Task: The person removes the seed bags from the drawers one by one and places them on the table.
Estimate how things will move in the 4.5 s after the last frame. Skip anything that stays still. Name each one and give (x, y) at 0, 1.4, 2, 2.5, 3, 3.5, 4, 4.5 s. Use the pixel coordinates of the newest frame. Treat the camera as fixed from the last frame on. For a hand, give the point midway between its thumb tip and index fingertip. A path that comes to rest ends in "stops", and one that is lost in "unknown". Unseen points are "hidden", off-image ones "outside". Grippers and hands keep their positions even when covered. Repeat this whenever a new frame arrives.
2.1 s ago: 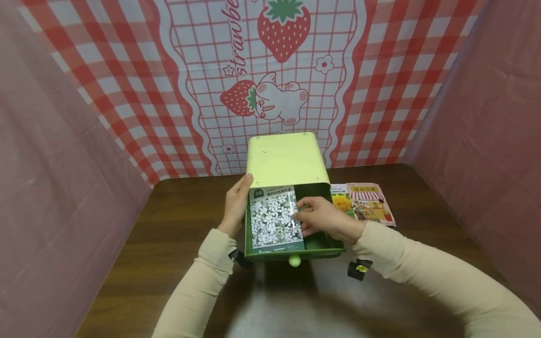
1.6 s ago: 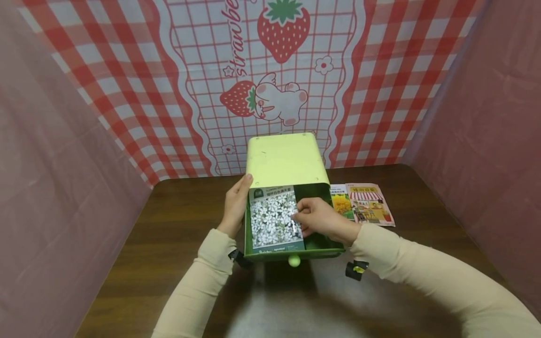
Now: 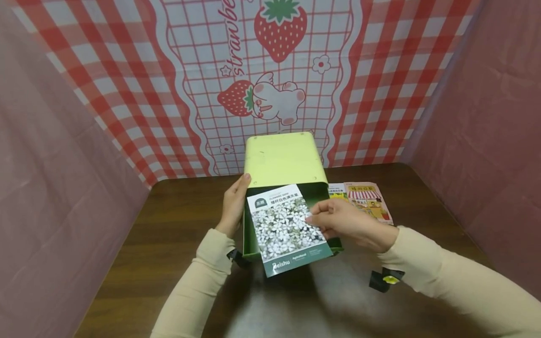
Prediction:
white flower seed packet: (287, 228) (373, 154) (393, 172) (394, 188) (392, 198) (393, 199) stops
right hand: (311, 222) (397, 157) (413, 169) (418, 183) (415, 194) (412, 197) (419, 203) (418, 207)

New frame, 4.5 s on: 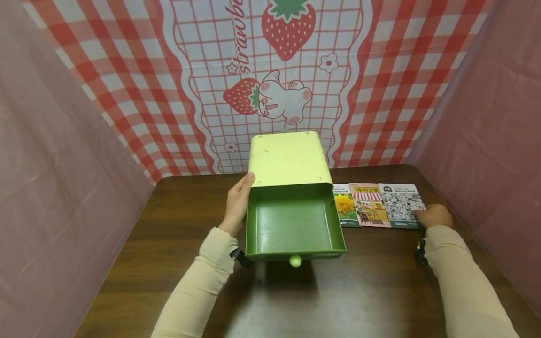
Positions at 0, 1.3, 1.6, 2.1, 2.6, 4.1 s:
right hand: (424, 210) (396, 179) (372, 175) (341, 198) (316, 241) (297, 267)

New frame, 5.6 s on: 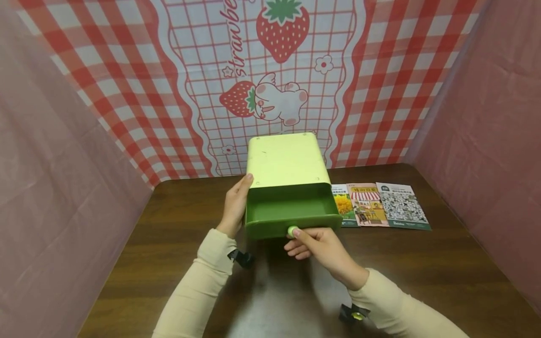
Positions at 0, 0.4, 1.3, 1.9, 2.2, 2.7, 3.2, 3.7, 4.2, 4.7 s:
green drawer with round knob: (292, 211) (291, 204) (289, 193) stops
green drawer with round knob: hidden hidden (282, 212) (282, 212) (282, 212) (289, 211) (289, 211) (291, 219) (292, 224) (293, 233)
right hand: (293, 234) (292, 218) (290, 198) (292, 200) (300, 211) (290, 217) (289, 215) (290, 222) (293, 238) (295, 255)

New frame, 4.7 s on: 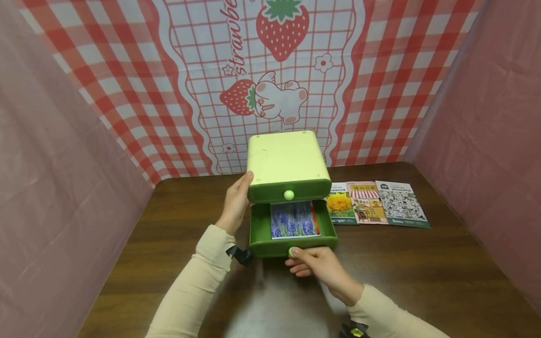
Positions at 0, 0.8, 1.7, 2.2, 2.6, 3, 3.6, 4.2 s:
right hand: (294, 252) (297, 260) (297, 268) (297, 272) (307, 281) (316, 250) (303, 221) (298, 230)

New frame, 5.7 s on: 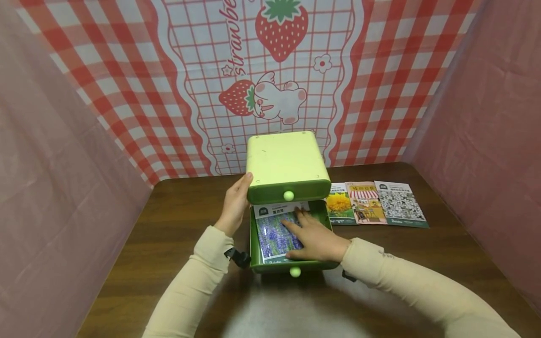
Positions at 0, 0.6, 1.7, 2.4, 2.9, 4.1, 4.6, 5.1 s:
lavender seed packet: (280, 234) (277, 235) (277, 234) (278, 233) (284, 232) (331, 231) (375, 212) (361, 235)
right hand: (288, 236) (289, 229) (299, 215) (298, 221) (305, 216) (351, 219) (396, 206) (377, 228)

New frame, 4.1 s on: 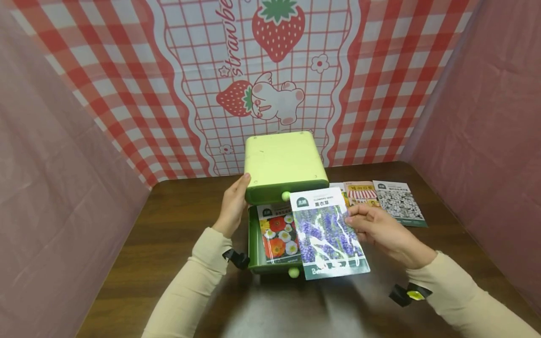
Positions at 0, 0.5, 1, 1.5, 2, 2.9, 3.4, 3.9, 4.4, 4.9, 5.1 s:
lavender seed packet: (328, 233) (371, 211) (357, 235) (351, 245) (351, 248) stops
right hand: (349, 219) (394, 205) (375, 228) (365, 236) (367, 241) (370, 245) (368, 217) (337, 207) (301, 223) (297, 228) (296, 230)

